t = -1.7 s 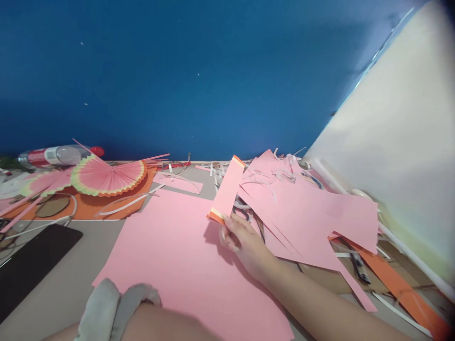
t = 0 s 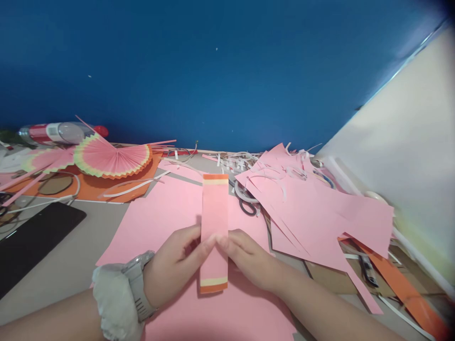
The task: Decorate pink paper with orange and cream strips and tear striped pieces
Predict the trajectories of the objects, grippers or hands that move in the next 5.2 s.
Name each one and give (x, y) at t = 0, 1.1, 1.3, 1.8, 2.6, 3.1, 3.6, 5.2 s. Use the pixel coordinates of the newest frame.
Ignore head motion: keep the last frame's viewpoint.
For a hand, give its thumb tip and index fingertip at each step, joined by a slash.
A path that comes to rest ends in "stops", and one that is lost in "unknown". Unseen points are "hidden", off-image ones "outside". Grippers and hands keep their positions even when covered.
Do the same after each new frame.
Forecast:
folded pink paper with orange and cream stripes: (215, 230) (214, 264) (218, 274) (219, 282) (214, 287) (207, 262) (195, 234) (193, 239)
left hand: (216, 235)/(223, 243) (209, 231)/(204, 254) (209, 229)/(200, 253) (204, 226)/(201, 249) (203, 224)/(199, 249) (184, 205)/(182, 229) (161, 186)/(191, 186) unknown
right hand: (216, 238)/(223, 263) (216, 238)/(231, 269) (218, 233)/(231, 264) (215, 239)/(233, 261) (210, 241)/(231, 259) (208, 245)/(230, 258) (208, 242)/(232, 253) (228, 226)/(208, 246)

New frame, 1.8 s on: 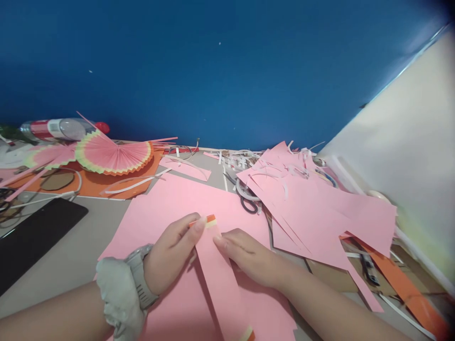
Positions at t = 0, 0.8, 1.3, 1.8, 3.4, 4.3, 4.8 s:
folded pink paper with orange and cream stripes: (220, 278) (215, 283) (208, 258) (196, 231) (194, 235) (206, 242) (207, 231)
left hand: (206, 223)/(202, 245) (205, 221)/(200, 246) (186, 202)/(183, 226) (162, 183)/(192, 183) unknown
right hand: (216, 236)/(234, 258) (211, 238)/(232, 256) (209, 241)/(231, 255) (210, 239)/(233, 250) (230, 223)/(209, 243) (214, 251)/(227, 250) (213, 235)/(221, 248)

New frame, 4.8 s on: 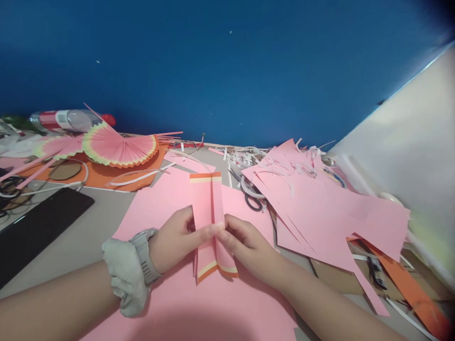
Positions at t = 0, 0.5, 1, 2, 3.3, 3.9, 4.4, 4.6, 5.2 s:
folded pink paper with orange and cream stripes: (212, 225) (207, 226) (194, 214) stops
left hand: (223, 223)/(229, 221) (225, 221)/(229, 207) (213, 203)/(216, 194) (200, 190)/(211, 190) (206, 196)/(215, 199) (205, 197)/(212, 200) (205, 195)/(212, 198) (205, 196)/(214, 197) (196, 189)/(204, 192)
right hand: (218, 229)/(225, 243) (214, 232)/(222, 238) (213, 237)/(225, 248) (218, 231)/(216, 220) (225, 217)/(229, 233) (224, 219)/(230, 235) (225, 220)/(229, 234) (225, 220)/(230, 233) (222, 218)/(229, 241)

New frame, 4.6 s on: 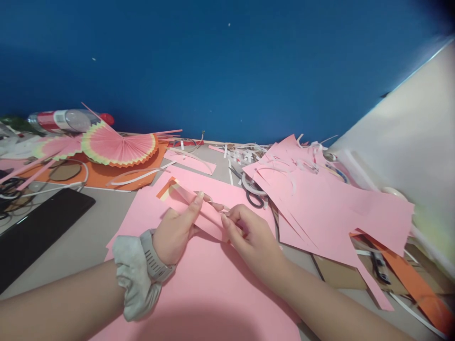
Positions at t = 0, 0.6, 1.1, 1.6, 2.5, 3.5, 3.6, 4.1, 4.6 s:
folded pink paper with orange and cream stripes: (198, 209) (195, 209) (203, 225) (215, 259) (219, 267) (226, 287) (226, 287) (224, 287) (221, 288)
left hand: (205, 193)/(214, 195) (196, 187)/(204, 190) (197, 182)/(202, 188) (214, 203)/(226, 211) (208, 206)/(221, 213) (221, 234)/(217, 256) (221, 234)/(218, 255) (221, 235)/(215, 255) (222, 233)/(215, 253)
right hand: (226, 217)/(231, 231) (223, 216)/(230, 238) (219, 230)/(228, 251) (220, 259)/(202, 250) (215, 236)/(226, 256) (228, 242)/(246, 255) (228, 243)/(246, 256) (228, 238)/(244, 256) (228, 235)/(237, 253)

